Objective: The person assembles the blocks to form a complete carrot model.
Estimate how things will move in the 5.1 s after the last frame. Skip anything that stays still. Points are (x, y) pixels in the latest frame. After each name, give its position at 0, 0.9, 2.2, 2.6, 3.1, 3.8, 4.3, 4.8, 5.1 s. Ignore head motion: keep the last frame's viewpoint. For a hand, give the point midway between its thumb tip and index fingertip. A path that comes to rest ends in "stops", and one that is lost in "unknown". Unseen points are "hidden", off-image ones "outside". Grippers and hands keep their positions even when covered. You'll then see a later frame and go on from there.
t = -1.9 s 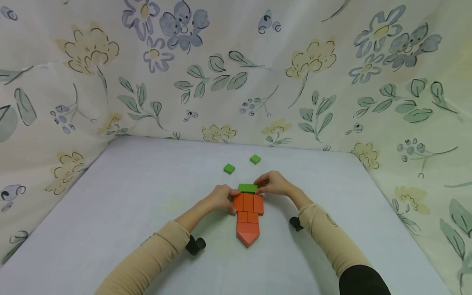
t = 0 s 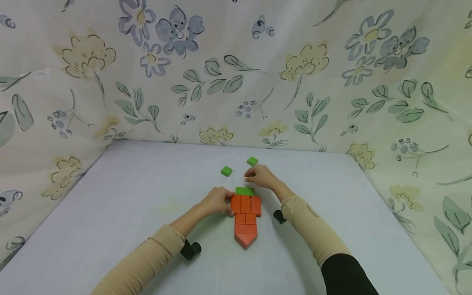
small green square block: (226, 171) (229, 174) hidden (233, 184) stops
small green square block: (252, 161) (252, 161) (252, 161) (252, 161) (252, 161) (251, 161) (251, 168) (253, 181) (253, 185)
right hand: (245, 179) (232, 172) unknown

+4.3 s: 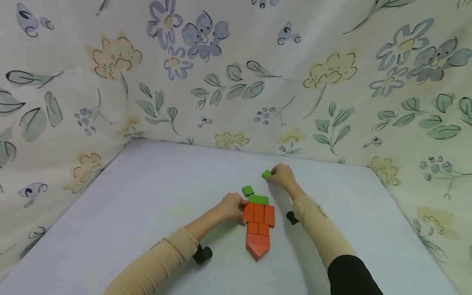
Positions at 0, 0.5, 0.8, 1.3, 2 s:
small green square block: (267, 175) (268, 189) (268, 193) stops
right hand: (270, 177) (271, 191) (272, 195) stops

